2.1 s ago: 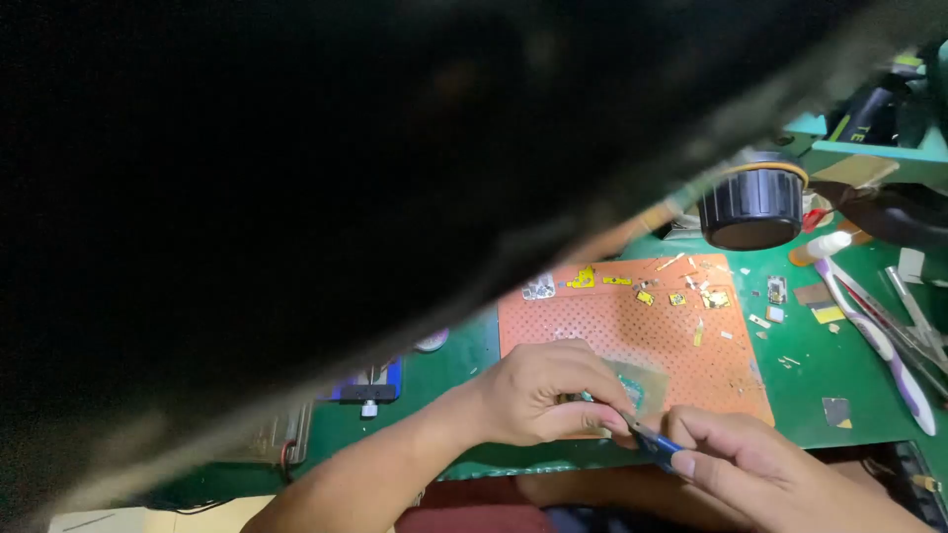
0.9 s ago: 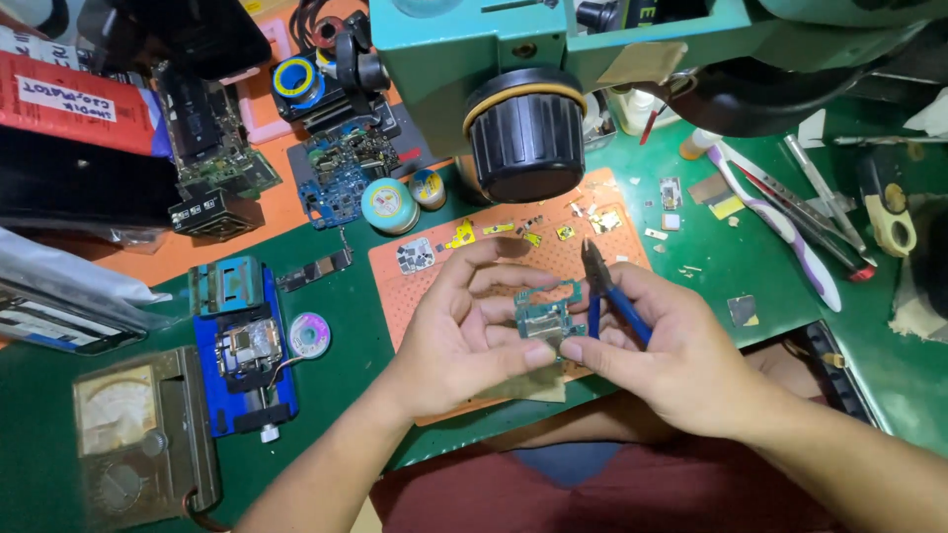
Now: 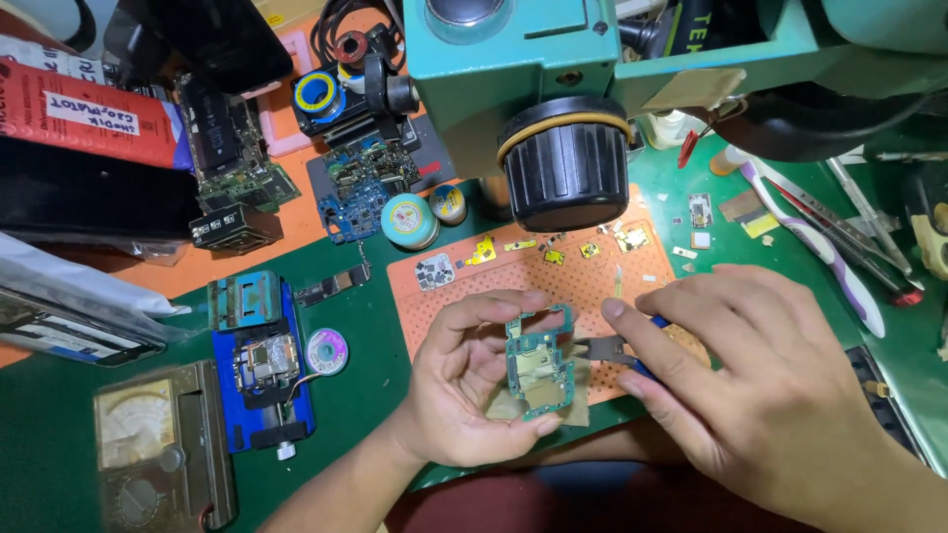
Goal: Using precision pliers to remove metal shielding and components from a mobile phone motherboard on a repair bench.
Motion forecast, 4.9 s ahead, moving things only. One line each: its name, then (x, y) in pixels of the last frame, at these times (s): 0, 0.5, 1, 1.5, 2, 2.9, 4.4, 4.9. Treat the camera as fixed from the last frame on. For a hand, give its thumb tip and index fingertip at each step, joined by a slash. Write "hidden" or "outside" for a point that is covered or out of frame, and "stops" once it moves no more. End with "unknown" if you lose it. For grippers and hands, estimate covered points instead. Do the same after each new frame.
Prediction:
green phone motherboard: (539, 364) (546, 371) (548, 372) (550, 373) (552, 372) (559, 370) (548, 365) (543, 372)
blue-handled cutting pliers: (637, 352) (620, 366) (620, 368) (622, 369) (625, 369) (631, 367) (620, 365) (638, 372)
left hand: (544, 426)/(511, 315) (549, 432)/(521, 322) (558, 428)/(525, 322) (558, 428)/(525, 322) (562, 427)/(529, 322) (552, 423)/(551, 308) (554, 423)/(524, 316) (530, 419)/(555, 302)
right hand: (627, 379)/(616, 309) (607, 387)/(598, 324) (607, 386)/(601, 325) (612, 392)/(604, 327) (614, 390)/(608, 323) (626, 381)/(616, 343) (610, 382)/(607, 339) (643, 388)/(638, 346)

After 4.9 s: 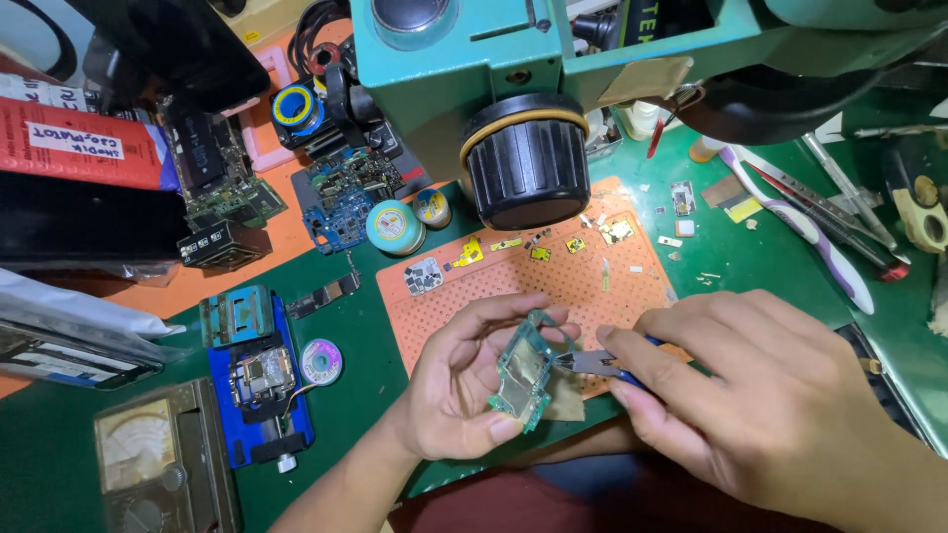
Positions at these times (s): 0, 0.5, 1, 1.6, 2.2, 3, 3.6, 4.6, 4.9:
green phone motherboard: (526, 372) (535, 377) (538, 373) (547, 384) (534, 381) (534, 383) (536, 381) (550, 410) (556, 414)
blue-handled cutting pliers: (619, 367) (612, 371) (610, 367) (625, 387) (633, 388) (614, 378) (615, 377) (641, 402) (640, 410)
left hand: (514, 420)/(535, 300) (528, 444)/(519, 308) (540, 443)/(518, 310) (510, 403)/(576, 339) (546, 420)/(524, 335) (545, 420)/(500, 348) (549, 413)/(502, 356) (544, 445)/(547, 373) (547, 448)/(547, 378)
right hand: (626, 383)/(618, 341) (606, 396)/(596, 344) (605, 385)/(596, 335) (629, 395)/(607, 366) (634, 399)/(609, 356) (615, 396)/(602, 347) (607, 396)/(603, 348) (637, 416)/(677, 432) (647, 428)/(616, 423)

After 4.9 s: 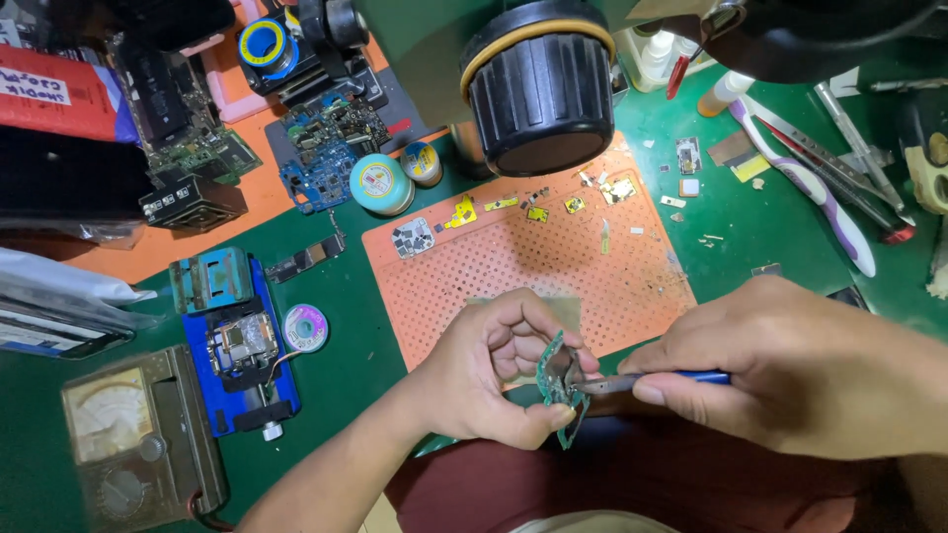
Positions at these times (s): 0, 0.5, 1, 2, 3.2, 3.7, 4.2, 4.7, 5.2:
green phone motherboard: (561, 385) (533, 364) (531, 361) (536, 359) (471, 358) (501, 316) (498, 348) (503, 347) (508, 341)
blue-handled cutting pliers: (652, 382) (621, 366) (613, 364) (631, 368) outside (620, 350) (612, 352) (579, 350) (641, 329)
left hand: (551, 419)/(553, 348) (541, 400)/(521, 322) (542, 399)/(518, 322) (551, 393)/(510, 319) (490, 374)/(454, 323) (514, 346)/(495, 278) (485, 399)/(500, 314) (507, 375)/(483, 334) (506, 372)/(488, 326)
right hand: (659, 401)/(626, 395) (617, 384)/(609, 321) (612, 378)/(605, 327) (618, 381)/(609, 343) outside/(924, 194) (607, 350)/(627, 327) (622, 385)/(595, 311) (581, 362)/(564, 311) (618, 356)/(613, 301)

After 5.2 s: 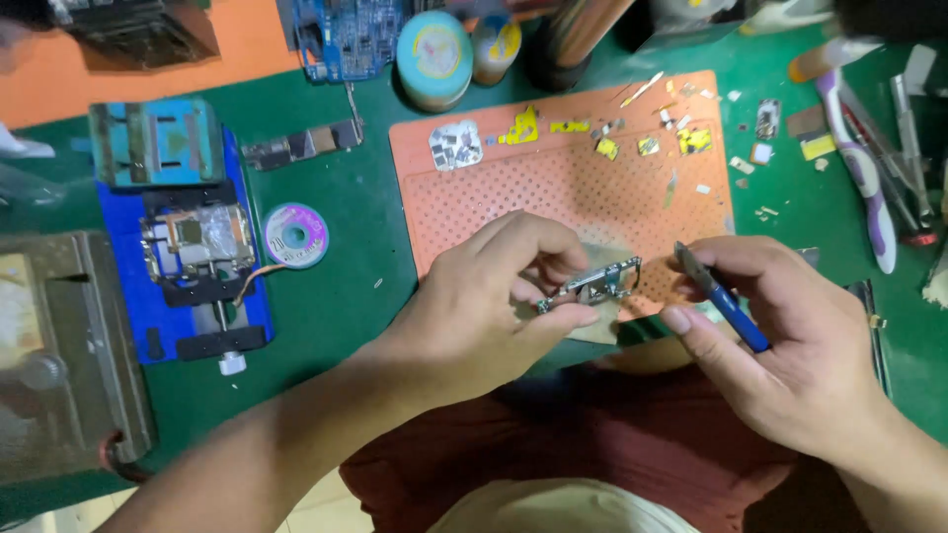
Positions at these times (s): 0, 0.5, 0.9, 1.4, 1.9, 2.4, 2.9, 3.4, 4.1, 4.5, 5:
green phone motherboard: (590, 284) (659, 345) (639, 320) (644, 318) (665, 317) (667, 316) (653, 309) (638, 308) (656, 317) (624, 335) (628, 320)
blue-handled cutting pliers: (718, 295) (741, 289) (783, 309) (733, 337) (719, 329) (714, 329) (732, 328) (741, 331) (722, 329) (723, 346) (739, 340)
left hand: (575, 318)/(573, 264) (616, 289)/(637, 318) (614, 319)/(635, 226) (611, 339)/(645, 247) (639, 349)/(648, 251) (648, 350)/(640, 246) (632, 331)/(646, 252) (610, 324)/(624, 231) (634, 343)/(639, 249) (617, 340)/(639, 285) (605, 300)/(644, 249)
right hand: (682, 319)/(694, 261) (707, 324)/(691, 291) (774, 342)/(770, 265) (716, 356)/(745, 285) (700, 353)/(725, 292) (697, 353)/(720, 291) (725, 335)/(730, 300) (724, 346)/(755, 289) (702, 339)/(726, 287) (716, 357)/(721, 321) (727, 351)/(745, 298)

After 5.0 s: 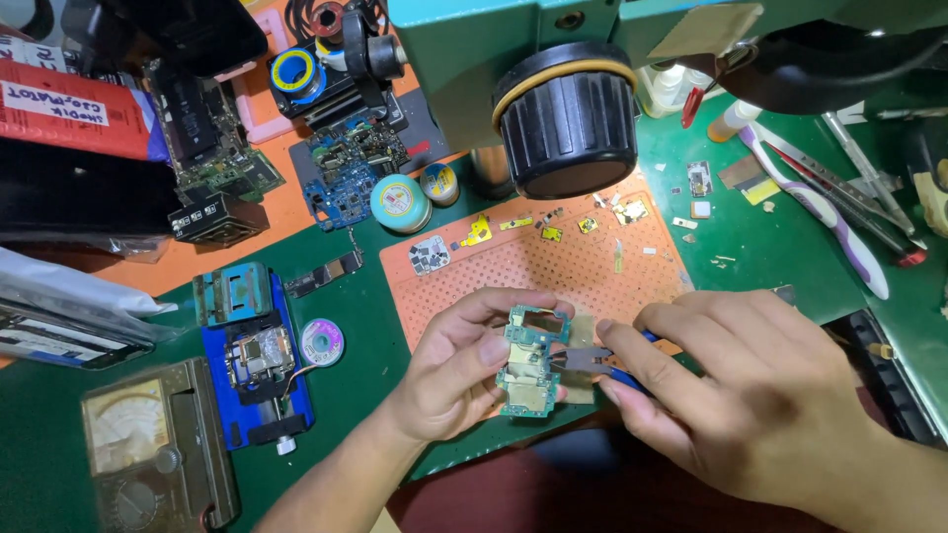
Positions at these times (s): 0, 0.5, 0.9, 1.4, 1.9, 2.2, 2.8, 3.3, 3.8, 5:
green phone motherboard: (533, 361) (539, 368) (542, 364) (513, 356) (530, 364) (534, 363) (535, 363) (542, 348) (536, 379) (530, 386)
blue-handled cutting pliers: (621, 366) (612, 366) (612, 364) (642, 379) (601, 361) (603, 361) (606, 363) (623, 364) (621, 390) (611, 380)
left hand: (504, 348)/(543, 299) (511, 361)/(546, 307) (516, 358)/(541, 307) (497, 320)/(536, 308) (509, 333)/(548, 309) (510, 343)/(541, 307) (512, 340)/(547, 313) (498, 381)/(510, 277) (557, 404)/(492, 332) (554, 409)/(496, 366)
right hand: (618, 377)/(613, 329) (608, 378)/(605, 327) (607, 372)/(608, 331) (641, 386)/(637, 353) (592, 374)/(582, 323) (595, 374)/(590, 322) (602, 374)/(594, 335) (621, 373)/(611, 337) (615, 407)/(596, 378) (597, 393)/(593, 349)

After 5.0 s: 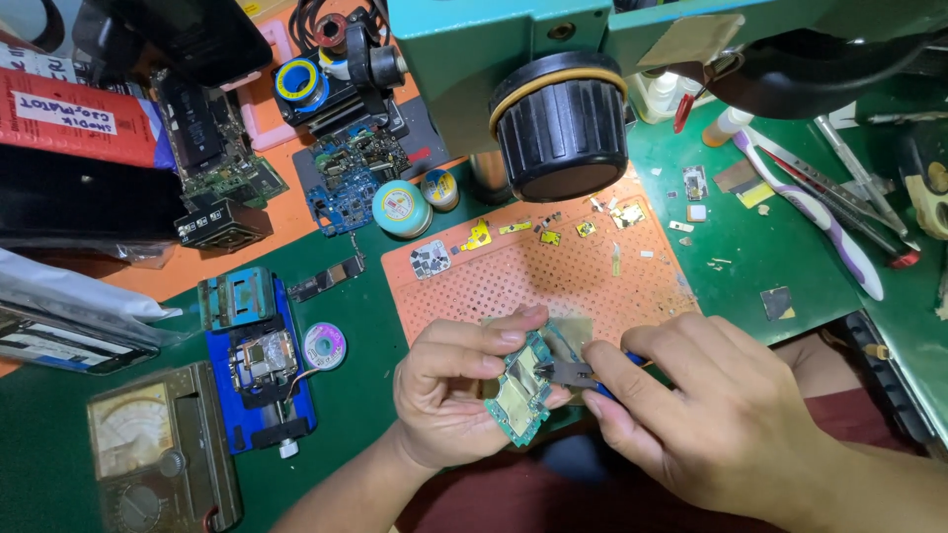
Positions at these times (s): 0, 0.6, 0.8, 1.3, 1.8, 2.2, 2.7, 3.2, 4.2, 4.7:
green phone motherboard: (529, 386) (536, 397) (543, 401) (549, 387) (534, 382) (539, 394) (540, 407) (471, 370) (471, 382) (479, 384)
blue-handled cutting pliers: (609, 381) (626, 403) (642, 404) (641, 396) (596, 404) (605, 403) (610, 409) (693, 332) (714, 340) (777, 244)
left hand: (553, 410)/(494, 367) (549, 426)/(514, 358) (548, 436)/(528, 359) (540, 427)/(551, 344) (538, 411)/(546, 354) (535, 421)/(553, 368) (532, 436)/(553, 381) (490, 379)/(493, 346) (480, 369)/(487, 333) (472, 337)/(459, 297)
right hand: (596, 393)/(591, 350) (622, 426)/(598, 398) (637, 429)/(619, 412) (638, 415)/(619, 397) (617, 426)/(567, 374) (627, 426)/(574, 391) (640, 429)/(575, 402) (702, 351)/(645, 321) (722, 356)/(664, 321) (771, 272)/(750, 223)

